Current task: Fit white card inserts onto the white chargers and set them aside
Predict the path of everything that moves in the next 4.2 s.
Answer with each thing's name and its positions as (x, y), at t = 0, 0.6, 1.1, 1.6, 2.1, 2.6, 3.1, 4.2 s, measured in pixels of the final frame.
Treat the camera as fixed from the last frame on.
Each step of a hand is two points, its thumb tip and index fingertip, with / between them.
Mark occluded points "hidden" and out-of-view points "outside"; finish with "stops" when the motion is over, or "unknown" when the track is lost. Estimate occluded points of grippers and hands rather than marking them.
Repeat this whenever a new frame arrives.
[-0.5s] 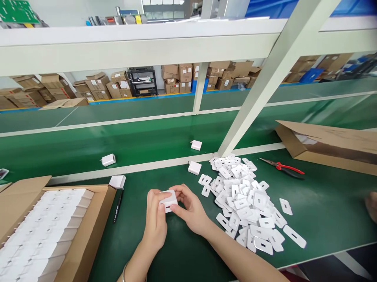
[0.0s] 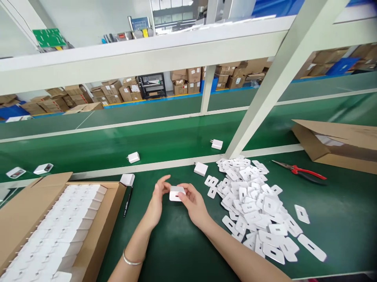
white charger: (177, 193) (187, 182) (181, 191) (179, 195) (178, 197) (177, 197) (176, 194) (71, 261)
white charger: (134, 157) (165, 162) (165, 174) stops
white slotted card insert: (176, 197) (184, 183) (179, 194) (177, 199) (177, 201) (175, 202) (173, 201) hidden
left hand: (160, 184)/(171, 177) (162, 161)/(161, 154) (174, 189)/(180, 186) (171, 192)/(179, 191) (169, 194)/(179, 195) (169, 193)/(177, 195) (159, 186)/(171, 180) (80, 254)/(74, 249)
right hand: (179, 191)/(178, 187) (188, 179)/(184, 181) (180, 190)/(178, 186) (178, 194)/(176, 190) (177, 195)/(176, 194) (172, 202)/(174, 195) (177, 198)/(175, 190) (185, 207)/(183, 197)

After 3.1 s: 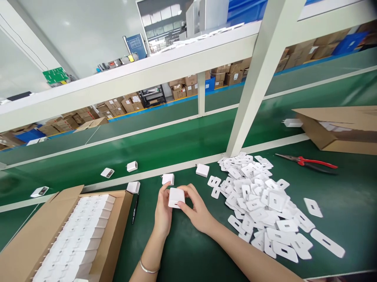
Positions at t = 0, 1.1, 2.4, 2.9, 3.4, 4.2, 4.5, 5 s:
white charger: (176, 197) (86, 268) (85, 274) stops
white charger: (107, 172) (107, 172) (158, 184) (162, 209) (161, 210) (166, 209) (168, 209) (164, 211)
white slotted card insert: hidden hidden (193, 197) (179, 204) (174, 209) (175, 212) (176, 212) (174, 215)
left hand: (161, 191)/(172, 184) (94, 262)/(89, 258) (155, 178)/(166, 175) (168, 197)/(181, 201) (169, 206)/(179, 201) (172, 209)/(179, 201) (170, 208)/(180, 200) (162, 204)/(170, 189)
right hand: (179, 202)/(176, 194) (189, 210)/(187, 200) (199, 198)/(196, 197) (183, 207)/(174, 201) (183, 199)/(179, 201) (178, 206)/(175, 199) (178, 205)/(175, 199) (177, 210)/(170, 193)

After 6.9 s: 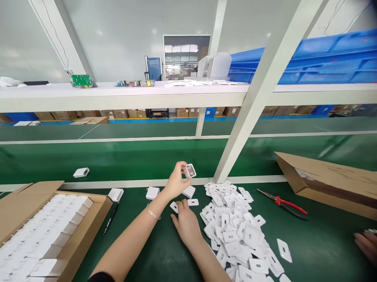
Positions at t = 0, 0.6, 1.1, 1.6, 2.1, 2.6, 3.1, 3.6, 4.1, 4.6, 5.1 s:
white charger: (189, 171) (151, 217) (152, 214) (152, 217) (148, 219) (151, 218) (157, 215) (156, 216) (157, 218) (96, 223) (57, 250)
white slotted card insert: (175, 207) (166, 211) (156, 217) (153, 224) (149, 224) (152, 226) (156, 226) hidden hidden hidden hidden
white slotted card insert: (193, 202) (193, 202) (193, 202) (193, 202) (193, 202) (193, 202) (193, 202) (193, 202) (193, 202) (193, 202) (178, 208)
left hand: (189, 178)/(190, 165) (156, 223)/(157, 207) (154, 217)/(160, 210) (144, 220)/(157, 214) (137, 213)/(155, 219) (143, 218)/(157, 214) (149, 218)/(160, 209) (149, 219)/(159, 212) (149, 220)/(157, 208) (107, 223)/(97, 209) (64, 246)/(60, 241)
right hand: (177, 214)/(175, 205) (166, 218)/(165, 209) (161, 224)/(155, 214) (154, 223)/(155, 218) (151, 224)/(151, 220) (152, 226)/(154, 219) (155, 222)/(161, 211) (153, 225)/(160, 212) (155, 225)/(160, 210) (165, 216)/(168, 203) (177, 222)/(176, 209)

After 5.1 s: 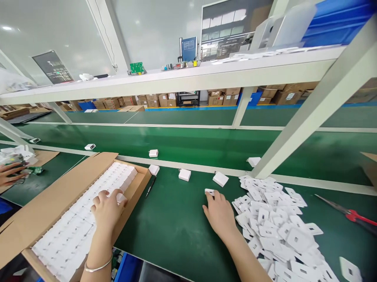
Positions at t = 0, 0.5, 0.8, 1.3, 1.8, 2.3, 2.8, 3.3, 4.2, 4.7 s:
white charger: (120, 197) (115, 204) (115, 204) (115, 204) (115, 204) (115, 204) (115, 204) (115, 204) (115, 204) hidden
white charger: (154, 154) (154, 154) (174, 153) (183, 175) (185, 193) (188, 195) (190, 197) (192, 195) (191, 193) (137, 184)
white slotted card insert: (210, 192) (201, 195) (203, 196) (207, 191) (200, 188) (189, 193) (190, 196) (192, 197) (190, 197) hidden
left hand: (124, 197)/(121, 193) (152, 167)/(148, 162) (181, 155)/(176, 150) (179, 171)/(188, 172) (178, 184)/(190, 191) (187, 191)/(195, 193) (186, 196)/(195, 193) (189, 193)/(197, 190) (183, 184)/(193, 180) (144, 182)/(139, 179)
right hand: (208, 204)/(207, 193) (209, 200)/(199, 196) (205, 201)/(206, 196) (208, 195)/(209, 189) (202, 194)/(201, 189) (191, 200)/(189, 189) (204, 189)/(191, 191) (194, 193)/(193, 190) (197, 195)/(194, 183) (205, 192)/(207, 185)

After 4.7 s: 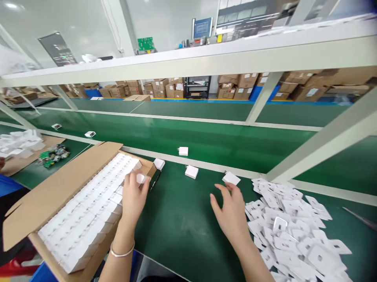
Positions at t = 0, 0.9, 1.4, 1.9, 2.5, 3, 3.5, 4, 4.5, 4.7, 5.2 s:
white charger: (191, 172) (191, 172) (200, 178) (197, 192) (202, 197) (200, 198) (201, 200) (200, 193) (200, 197) (201, 196) (211, 187)
white charger: (90, 134) (90, 134) (90, 134) (90, 134) (90, 134) (90, 134) (90, 134) (90, 134) (90, 134) (90, 134) (189, 150)
white slotted card insert: hidden hidden (227, 193) (223, 195) (204, 197) (200, 198) (201, 200) (200, 199) (200, 202) (202, 202) (212, 189)
left hand: (148, 178)/(143, 174) (186, 178)/(184, 168) (198, 176)/(205, 173) (191, 187)/(204, 188) (202, 195)/(211, 194) (195, 193)/(207, 192) (205, 207)/(210, 194) (194, 194)/(203, 186) (198, 195)/(206, 194) (196, 192)/(206, 193) (194, 153)/(191, 145)
right hand: (214, 194)/(216, 186) (210, 206)/(208, 198) (213, 211)/(214, 200) (225, 193)/(220, 196) (210, 193)/(211, 196) (207, 193)/(204, 192) (208, 194)/(205, 192) (206, 195)/(205, 187) (201, 196)/(202, 189) (202, 195)/(201, 191) (219, 186)/(214, 185)

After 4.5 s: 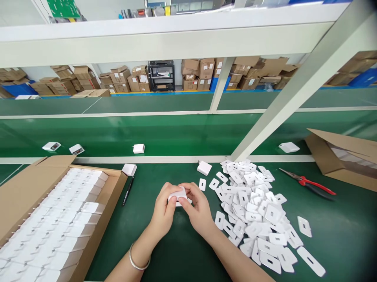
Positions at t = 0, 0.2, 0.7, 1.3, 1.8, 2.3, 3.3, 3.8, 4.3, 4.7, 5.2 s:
white charger: (178, 196) (180, 195) (188, 182) (187, 187) (179, 193) (177, 194) (176, 196) (175, 194) (163, 202) (98, 194) hidden
white charger: (138, 148) (138, 148) (161, 148) (176, 170) stops
white slotted card insert: (178, 203) (180, 201) (188, 185) (186, 189) (179, 198) (177, 200) (176, 201) (175, 203) hidden hidden hidden
left hand: (175, 196)/(183, 191) (173, 193)/(183, 191) (166, 149)/(163, 142) (177, 186)/(184, 177) (171, 191)/(182, 188) (169, 190)/(181, 188) (164, 192)/(181, 189) (162, 187)/(173, 180) (160, 200)/(161, 180) (105, 192)/(103, 187) (161, 161)/(159, 154)
right hand: (178, 196)/(178, 188) (178, 195)/(178, 190) (194, 180)/(190, 179) (190, 186)/(187, 183) (181, 193)/(179, 187) (177, 196)/(177, 187) (177, 199)/(176, 187) (179, 198)/(178, 186) (172, 209)/(172, 183) (181, 195)/(186, 207) (186, 198)/(186, 188)

